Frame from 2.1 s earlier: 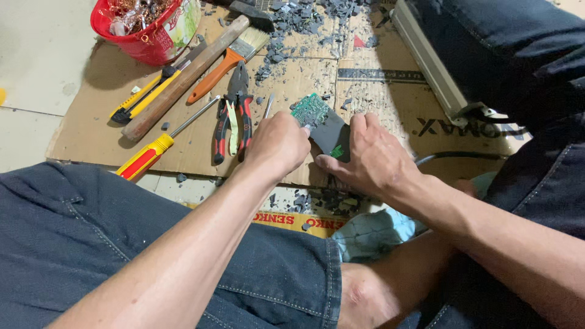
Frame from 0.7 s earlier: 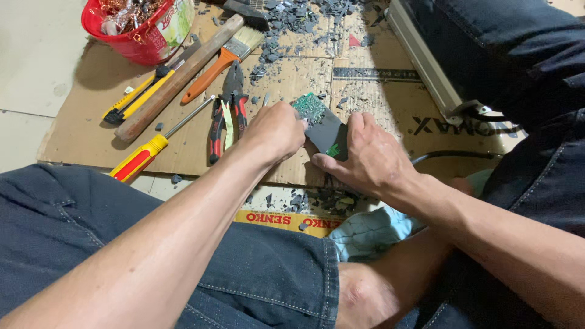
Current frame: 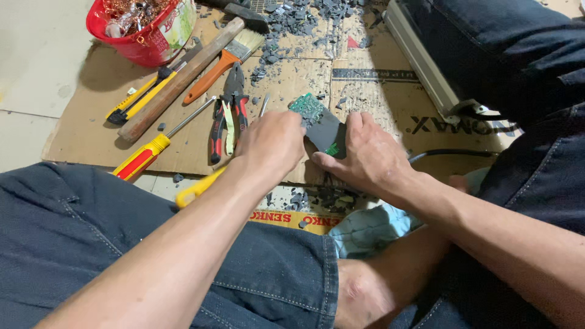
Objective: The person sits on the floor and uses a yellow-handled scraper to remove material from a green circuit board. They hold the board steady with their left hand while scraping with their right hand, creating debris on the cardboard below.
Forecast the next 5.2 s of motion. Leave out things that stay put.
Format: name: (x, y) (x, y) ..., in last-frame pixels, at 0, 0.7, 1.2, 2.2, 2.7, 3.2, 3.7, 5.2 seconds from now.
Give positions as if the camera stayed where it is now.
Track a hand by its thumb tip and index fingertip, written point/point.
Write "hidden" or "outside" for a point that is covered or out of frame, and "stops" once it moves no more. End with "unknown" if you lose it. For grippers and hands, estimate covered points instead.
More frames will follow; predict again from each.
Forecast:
yellow-handled scraper: (212, 182) (215, 167) (207, 149) (211, 163) (211, 171) (214, 167) (303, 127) (221, 170)
left hand: (303, 134)/(295, 142) (290, 131)/(293, 135) (284, 132)/(291, 138) (288, 137)/(290, 142) (288, 140)/(289, 149) (290, 134)/(290, 144) (298, 138)/(301, 152) (294, 131)/(295, 135)

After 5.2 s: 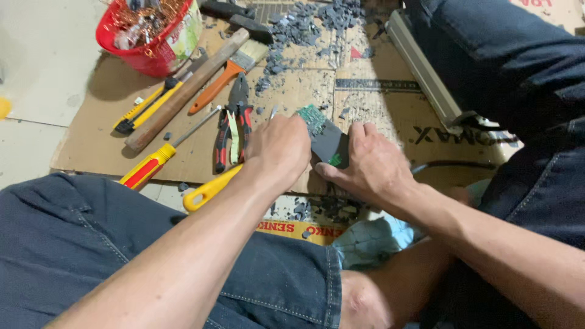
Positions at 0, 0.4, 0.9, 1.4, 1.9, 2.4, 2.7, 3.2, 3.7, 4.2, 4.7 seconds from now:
yellow-handled scraper: (225, 181) (220, 175) (227, 171) (216, 172) (233, 164) (208, 161) (224, 153) (202, 146) (225, 173) (190, 169) (199, 171)
green circuit board with gray coating: (328, 139) (325, 138) (327, 139) (327, 137) (329, 139) (326, 138) (329, 142) (327, 141) (330, 142) (324, 145) (318, 152)
left hand: (297, 142)/(297, 146) (296, 143)/(292, 149) (296, 146)/(297, 153) (290, 152)/(291, 156) (299, 132)/(302, 137) (296, 140)/(287, 141) (296, 133)/(296, 137) (291, 146)/(290, 143) (298, 140)/(300, 144) (275, 156)/(278, 161) (271, 164)/(275, 168)
right hand: (317, 168)/(353, 146) (313, 165)/(352, 141) (317, 163)/(352, 140) (318, 166)/(355, 141) (316, 166)/(352, 142) (317, 170)/(355, 145) (315, 165)/(352, 138) (313, 166)/(353, 139) (313, 166)/(353, 139) (340, 169)/(334, 130) (310, 169)/(320, 137)

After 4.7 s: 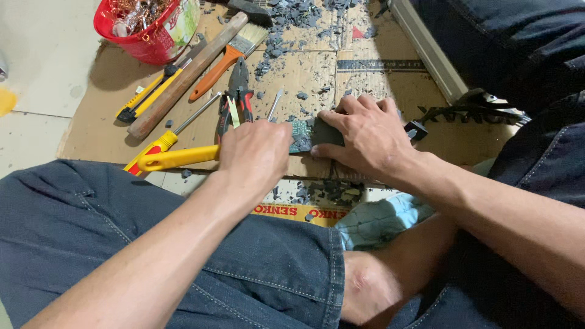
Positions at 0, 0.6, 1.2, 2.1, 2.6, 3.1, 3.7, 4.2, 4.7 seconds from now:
yellow-handled scraper: (201, 154) (199, 165) (192, 156) (191, 147) (188, 152) (192, 146) (189, 121) (197, 123) (198, 143)
green circuit board with gray coating: (320, 133) (321, 133) (318, 147) stops
left hand: (272, 146)/(276, 151) (275, 151)/(277, 155) (284, 149)/(281, 151) (284, 146)/(276, 157) (283, 148)/(274, 154) (288, 148)/(278, 157) (279, 143)/(272, 150) (274, 144)/(281, 154) (275, 149)/(278, 162)
right hand: (312, 151)/(322, 118) (313, 153)/(321, 117) (323, 163)/(318, 132) (314, 168)/(315, 128) stops

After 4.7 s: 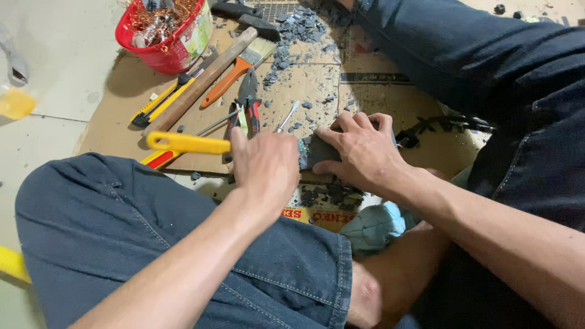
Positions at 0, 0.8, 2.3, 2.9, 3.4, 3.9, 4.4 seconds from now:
yellow-handled scraper: (208, 145) (213, 137) (214, 159) (215, 110) (220, 105) (211, 132) (216, 117)
green circuit board with gray coating: (320, 151) (320, 148) (322, 137) stops
left hand: (281, 153)/(283, 165) (285, 150)/(288, 154) (297, 137)/(291, 148) (296, 131)/(287, 141) (293, 131)/(289, 145) (286, 139)/(287, 142) (288, 135)/(290, 142)
right hand: (313, 171)/(320, 135) (313, 166)/(321, 132) (313, 154)/(331, 131) (312, 155)/(330, 130) (313, 156)/(331, 130) (313, 154)/(330, 130) (313, 157)/(333, 134)

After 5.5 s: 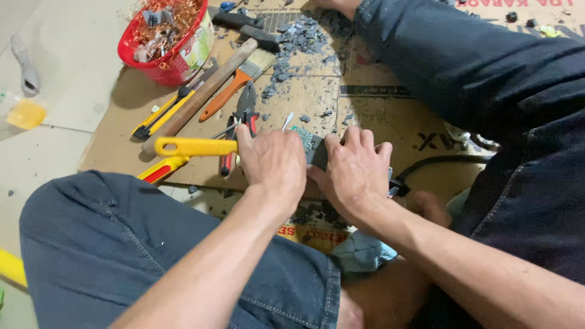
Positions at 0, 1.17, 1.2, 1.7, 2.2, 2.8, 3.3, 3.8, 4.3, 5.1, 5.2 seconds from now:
yellow-handled scraper: (216, 147) (204, 151) (204, 150) (197, 164) (200, 167) (200, 161) (206, 170) (199, 149) (196, 156) (193, 163) (193, 164)
left hand: (286, 146)/(291, 152) (275, 148)/(280, 152) (273, 145)/(279, 150) (274, 158)/(273, 165) (282, 154)/(279, 161) (284, 153)/(278, 161) (275, 161)/(280, 161) (279, 163)/(275, 167) (279, 165)/(274, 170) stops
right hand: (309, 173)/(330, 152) (305, 174)/(330, 153) (304, 174)/(329, 153) (304, 170)/(330, 156) (306, 170)/(328, 152) (302, 172)/(329, 154) (303, 172)/(330, 154) (304, 178)/(322, 148) stops

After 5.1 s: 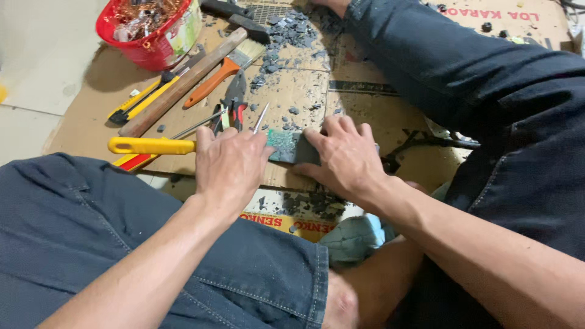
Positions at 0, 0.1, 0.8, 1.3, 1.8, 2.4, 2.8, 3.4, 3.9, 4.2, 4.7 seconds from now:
yellow-handled scraper: (175, 146) (175, 147) (194, 96) (165, 131) (168, 137) (172, 135) (170, 134) (171, 156) (168, 159) (177, 155) (170, 147)
left hand: (270, 150)/(259, 154) (267, 150)/(258, 158) (260, 142)/(258, 151) (255, 148)/(249, 154) (254, 150)/(245, 159) (259, 150)/(251, 158) (257, 149)/(255, 153) (265, 149)/(260, 154) (256, 138)/(249, 156) (267, 138)/(259, 156) (262, 139)/(255, 147)

